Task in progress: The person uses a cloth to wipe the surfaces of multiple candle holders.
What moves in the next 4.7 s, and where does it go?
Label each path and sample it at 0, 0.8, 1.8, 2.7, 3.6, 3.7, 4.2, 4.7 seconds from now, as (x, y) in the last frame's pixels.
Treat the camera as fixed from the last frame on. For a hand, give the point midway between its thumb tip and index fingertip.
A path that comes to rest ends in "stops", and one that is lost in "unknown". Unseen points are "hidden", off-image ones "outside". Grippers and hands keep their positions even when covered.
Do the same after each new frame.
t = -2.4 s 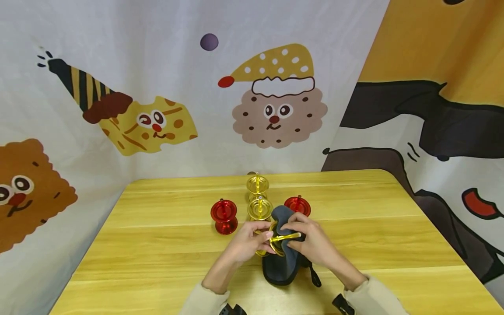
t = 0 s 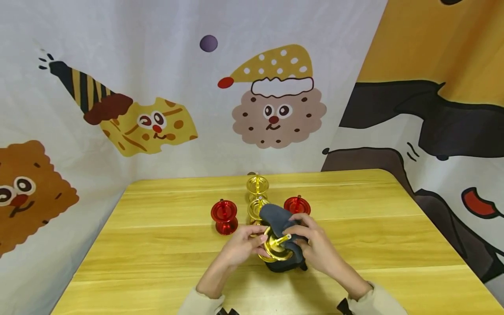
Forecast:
gold candle holder: (272, 245) (271, 238) (269, 239) (268, 237) (270, 240) (271, 236) (267, 228) (270, 226)
left hand: (272, 236) (270, 226) (269, 229) (267, 228) (267, 229) (264, 226) (259, 217) (264, 216)
right hand: (291, 239) (293, 231) (291, 236) (289, 233) (291, 235) (296, 230) (290, 238) (292, 232)

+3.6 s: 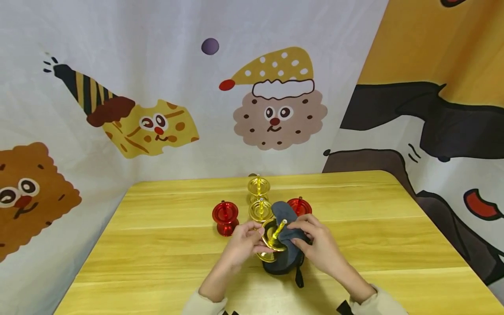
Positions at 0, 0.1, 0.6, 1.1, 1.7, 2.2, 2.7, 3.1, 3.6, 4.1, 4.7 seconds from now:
gold candle holder: (271, 242) (272, 237) (268, 230) (271, 227) (275, 227) (276, 227) (274, 230) (278, 229) (277, 230) (274, 231) (274, 240)
dark gray cloth: (288, 240) (292, 237) (286, 246) (286, 246) (286, 244) (288, 245) (285, 247) (283, 251) (285, 249) (289, 247) (286, 250)
left hand: (268, 230) (265, 228) (260, 218) (265, 217) (276, 233) (275, 233) (277, 237) (275, 232) (274, 234) (271, 236) (270, 227)

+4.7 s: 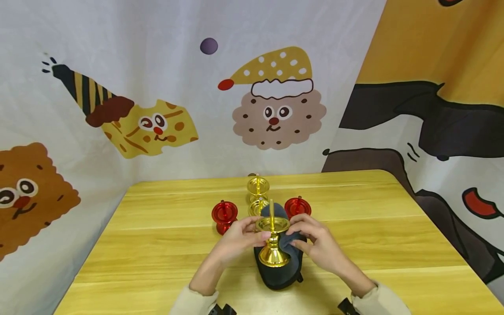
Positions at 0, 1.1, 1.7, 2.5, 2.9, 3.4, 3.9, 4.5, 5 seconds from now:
gold candle holder: (273, 240) (261, 247) stops
gold candle holder: (258, 209) (258, 209) (258, 209) (261, 212) (260, 212) (258, 204) (267, 200) (275, 211) (274, 213)
dark gray cloth: (285, 249) (333, 242) (333, 242) (329, 247) (329, 248) (329, 247) (340, 216) (299, 224) (295, 226)
left hand: (269, 226) (259, 244) (257, 238) (259, 209) (261, 210) (258, 200) (269, 197) (284, 208) (284, 210)
right hand: (290, 242) (359, 222) (361, 222) (354, 228) (352, 229) (353, 227) (357, 202) (303, 205) (294, 209)

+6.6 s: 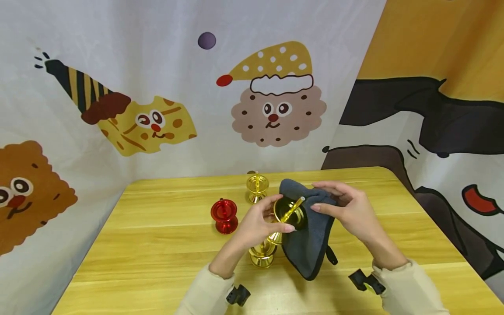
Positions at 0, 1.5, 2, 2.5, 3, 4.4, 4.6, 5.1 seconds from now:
gold candle holder: (283, 218) (282, 210) (282, 205) (278, 212) (279, 213) (281, 217) (278, 217) (276, 216)
dark gray cloth: (308, 229) (305, 230) (305, 220) (297, 228) (298, 230) stops
left hand: (290, 210) (292, 207) (285, 198) (285, 205) (287, 206) (285, 208) stops
right hand: (313, 197) (309, 203) (314, 199) (301, 214) (303, 212) (305, 207) (303, 210) (301, 212)

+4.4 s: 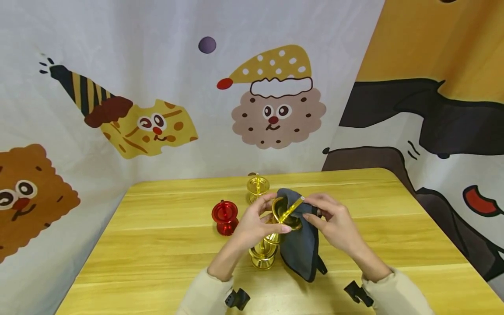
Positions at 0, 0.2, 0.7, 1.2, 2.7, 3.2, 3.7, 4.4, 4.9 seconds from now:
gold candle holder: (280, 219) (278, 218) (276, 217) (276, 208) (271, 206) (284, 207) (290, 209) (288, 210) (285, 210)
left hand: (285, 210) (284, 208) (284, 210) (278, 201) (270, 191) (281, 199) (287, 213) stops
right hand: (305, 208) (302, 211) (301, 213) (305, 207) (316, 206) (307, 206) (311, 207) (307, 212) (303, 215)

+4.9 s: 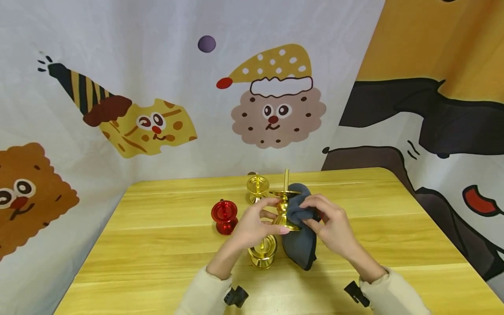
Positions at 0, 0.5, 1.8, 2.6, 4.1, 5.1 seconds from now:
gold candle holder: (284, 210) (281, 209) (284, 210) (283, 219) (258, 211) (260, 212)
dark gray cloth: (299, 227) (299, 228) (299, 231) (302, 225) (341, 231) (338, 237)
left hand: (287, 214) (289, 217) (285, 216) (279, 209) (257, 208) (252, 201)
right hand: (303, 215) (300, 216) (304, 215) (306, 219) (359, 212) (354, 219)

